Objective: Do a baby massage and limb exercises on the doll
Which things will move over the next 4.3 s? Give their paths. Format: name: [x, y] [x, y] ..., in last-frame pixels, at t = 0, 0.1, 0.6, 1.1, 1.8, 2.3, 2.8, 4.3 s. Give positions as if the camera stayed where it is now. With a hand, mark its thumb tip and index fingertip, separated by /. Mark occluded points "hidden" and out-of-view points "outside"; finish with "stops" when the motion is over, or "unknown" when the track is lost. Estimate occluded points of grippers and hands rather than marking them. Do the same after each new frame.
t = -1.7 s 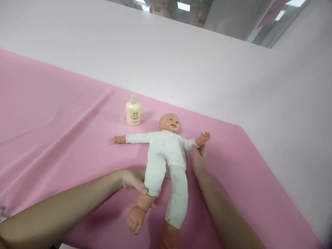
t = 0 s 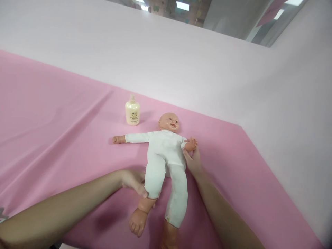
left hand: [142, 199]/[157, 198] [142, 199]/[157, 198] [142, 204]/[156, 200] [141, 206]/[157, 200] [141, 207]/[159, 199] stops

